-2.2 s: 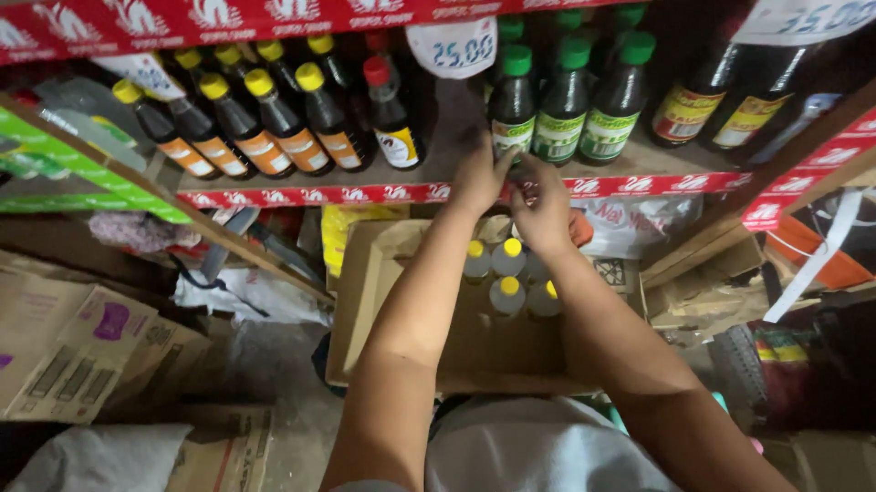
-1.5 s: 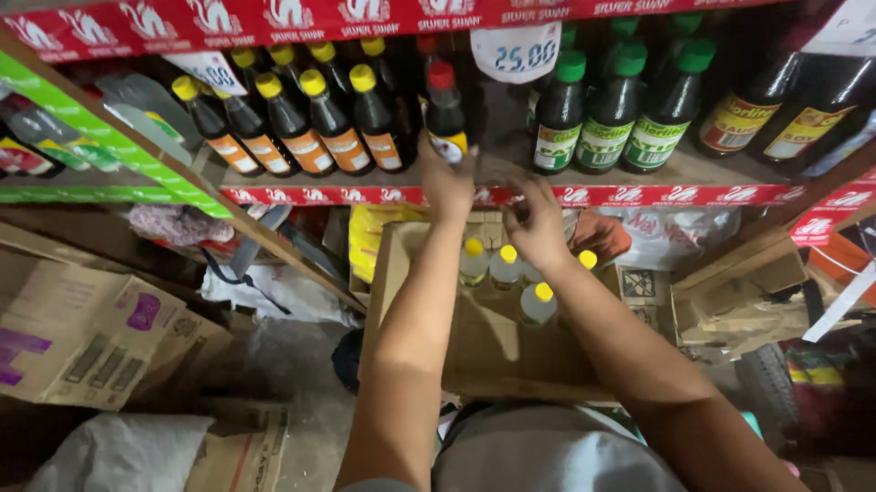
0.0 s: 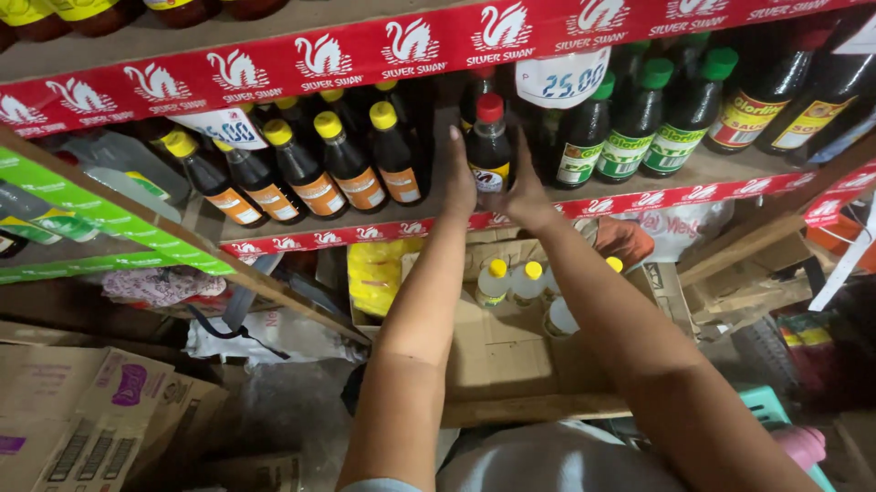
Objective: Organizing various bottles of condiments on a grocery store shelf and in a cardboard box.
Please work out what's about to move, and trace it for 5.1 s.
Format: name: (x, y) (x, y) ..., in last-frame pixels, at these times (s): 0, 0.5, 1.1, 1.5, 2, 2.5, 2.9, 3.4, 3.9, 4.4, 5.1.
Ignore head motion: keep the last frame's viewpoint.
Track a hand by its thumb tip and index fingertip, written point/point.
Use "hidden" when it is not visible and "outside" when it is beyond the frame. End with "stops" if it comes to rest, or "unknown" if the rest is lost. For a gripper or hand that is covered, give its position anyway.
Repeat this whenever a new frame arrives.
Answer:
dark sauce bottle with red cap and yellow-white label: (489, 148) (490, 149) (461, 204) stops
clear bottle with yellow cap: (561, 317) (561, 317) (546, 322) (499, 331) (432, 287) (443, 280) (443, 278) (424, 284) (398, 305) stops
clear bottle with yellow cap: (493, 280) (493, 280) (493, 280) (493, 280) (493, 280) (487, 298) (442, 312) (433, 313) (437, 324) (439, 348) (447, 378)
clear bottle with yellow cap: (527, 280) (527, 280) (527, 280) (527, 280) (527, 280) (527, 280) (527, 280) (503, 283) (484, 292) (449, 291) (429, 304)
clear bottle with yellow cap: (553, 279) (553, 279) (553, 279) (553, 279) (553, 279) (553, 279) (553, 279) (553, 279) (553, 279) (553, 279) (438, 335)
left hand: (453, 132)/(454, 120) (456, 142)/(459, 129) (494, 333)/(485, 310) (482, 378)/(472, 345) (438, 327)/(437, 301) (459, 265)/(452, 249) (455, 272)/(462, 255) (443, 275)/(448, 252) (441, 328)/(450, 309) (446, 355)/(450, 337) (453, 398)/(463, 387)
right hand: (476, 197)/(519, 119) (498, 187)/(513, 125) (560, 339)/(544, 300) (511, 336)/(502, 312) (453, 294)/(440, 265) (490, 302)/(488, 285) (441, 318)/(436, 299) (515, 270)/(508, 245) (503, 295)/(492, 276) (479, 284)/(476, 259) (465, 335)/(455, 317)

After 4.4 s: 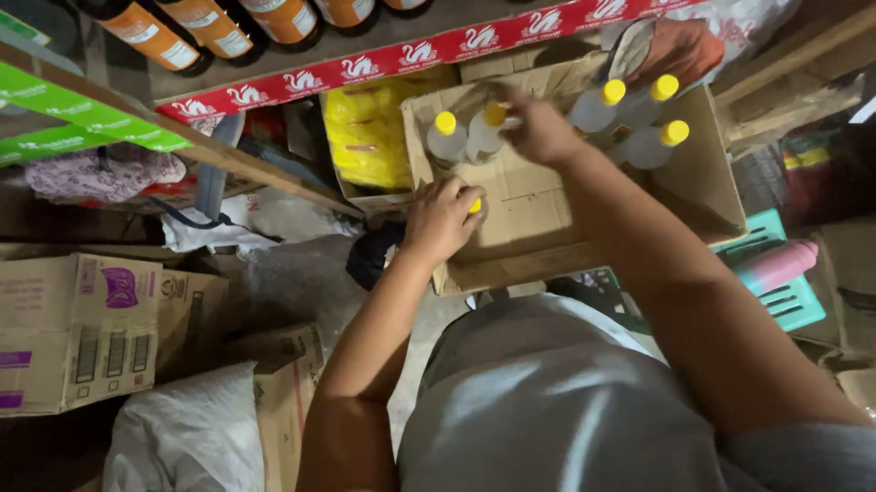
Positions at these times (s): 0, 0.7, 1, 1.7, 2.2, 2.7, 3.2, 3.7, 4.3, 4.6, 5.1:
clear bottle with yellow cap: (467, 209) (476, 242) (478, 238) (478, 233) (474, 233) (472, 233) (470, 232) (481, 235) (510, 169) (519, 170) (518, 171)
clear bottle with yellow cap: (595, 108) (475, 190) (450, 182) (442, 183) stops
clear bottle with yellow cap: (653, 145) (653, 145) (653, 145) (537, 173) (478, 176) stops
clear bottle with yellow cap: (646, 104) (646, 104) (646, 104) (646, 104) (646, 104) (592, 147) (520, 167) (515, 135) (520, 124) stops
orange and dark blue cloth: (668, 52) (668, 52) (668, 52) (668, 52) (668, 52) (650, 74) (607, 143) (607, 143) (570, 149) (566, 145) (535, 204)
left hand: (477, 216)/(481, 195) (486, 262)/(497, 249) (488, 264)/(497, 253) (484, 252)/(499, 236) (477, 254)/(491, 239) (474, 251)/(487, 233) (474, 252)/(485, 231) (486, 247)/(495, 228) (520, 156)/(521, 156) (520, 162)/(524, 156) (525, 159)/(530, 146)
right hand: (509, 130)/(504, 96) (495, 193)/(482, 173) (464, 191)/(440, 157) (554, 177)/(553, 151) (579, 120)/(605, 84) (595, 148)/(598, 100) (520, 167)/(526, 146) (520, 130)/(520, 102) (557, 186)/(546, 167) (567, 196)/(560, 171) (528, 230)/(506, 204)

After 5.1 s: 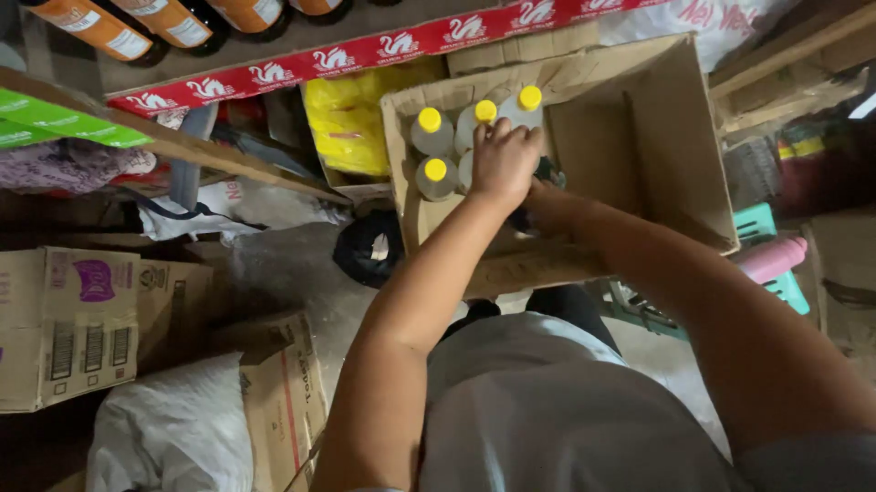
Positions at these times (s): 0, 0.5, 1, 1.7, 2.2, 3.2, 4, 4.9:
clear bottle with yellow cap: (520, 161) (519, 161) (518, 160) (540, 156) (558, 153) stops
orange and dark blue cloth: (537, 194) (589, 179) (578, 45) (623, 36) (661, 41) (872, 33) stops
left hand: (528, 148)/(533, 134) (529, 148)/(532, 139) (521, 156)/(530, 139) (600, 105)/(607, 64) (581, 25)/(577, 18) outside outside outside
right hand: (528, 219)/(506, 193) (578, 161)/(573, 113) (573, 90)/(566, 31) (607, 94)/(610, 73) (648, 46)/(644, 32) outside outside outside

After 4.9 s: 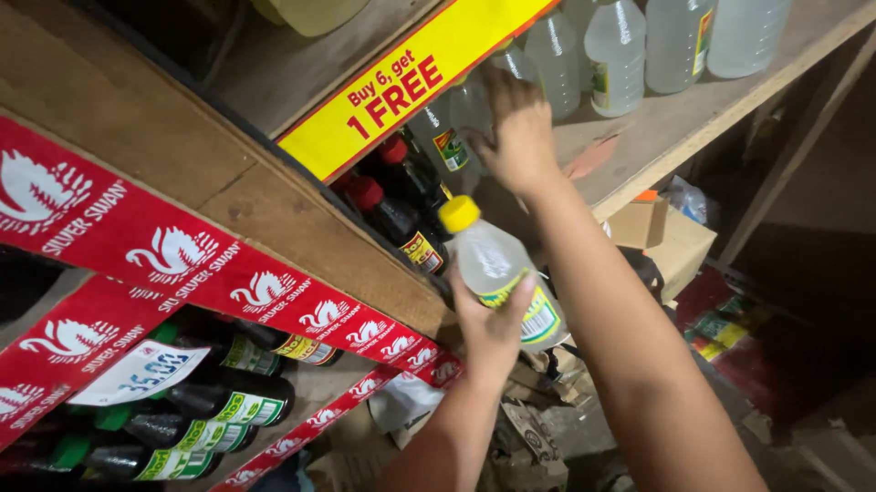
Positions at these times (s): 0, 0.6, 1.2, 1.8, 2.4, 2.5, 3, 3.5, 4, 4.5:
clear bottle with yellow cap and yellow-green label: (501, 277) (512, 283) (529, 353) (497, 406) (511, 430) (513, 442) outside outside outside outside
clear bottle with yellow cap and green-orange label: (509, 82) (560, 169) (527, 272) (498, 329) (513, 341) (516, 345) (448, 380) (290, 449) (354, 452) (358, 452)
clear bottle with yellow cap and green-orange label: (497, 81) (497, 81) (517, 84) (548, 109) (592, 120) (624, 152) (596, 418) (380, 484) (403, 452) (413, 454)
clear bottle with yellow cap and green-orange label: (616, 57) (616, 57) (616, 57) (606, 58) (621, 64) (643, 101) (529, 388) outside (328, 478) (340, 459)
left hand: (532, 281)/(474, 241) (547, 297)/(505, 233) (524, 377)/(537, 291) (498, 439)/(506, 353) (516, 468)/(525, 377) (519, 477)/(526, 383) outside/(445, 446) outside outside outside/(327, 484)
right hand: (472, 131)/(485, 64) (553, 194)/(607, 132) (502, 92)/(505, 37) (542, 67)/(579, 5) (599, 100)/(625, 51) (635, 147)/(661, 87) (621, 473)/(585, 382) outside outside/(327, 471) outside/(341, 451)

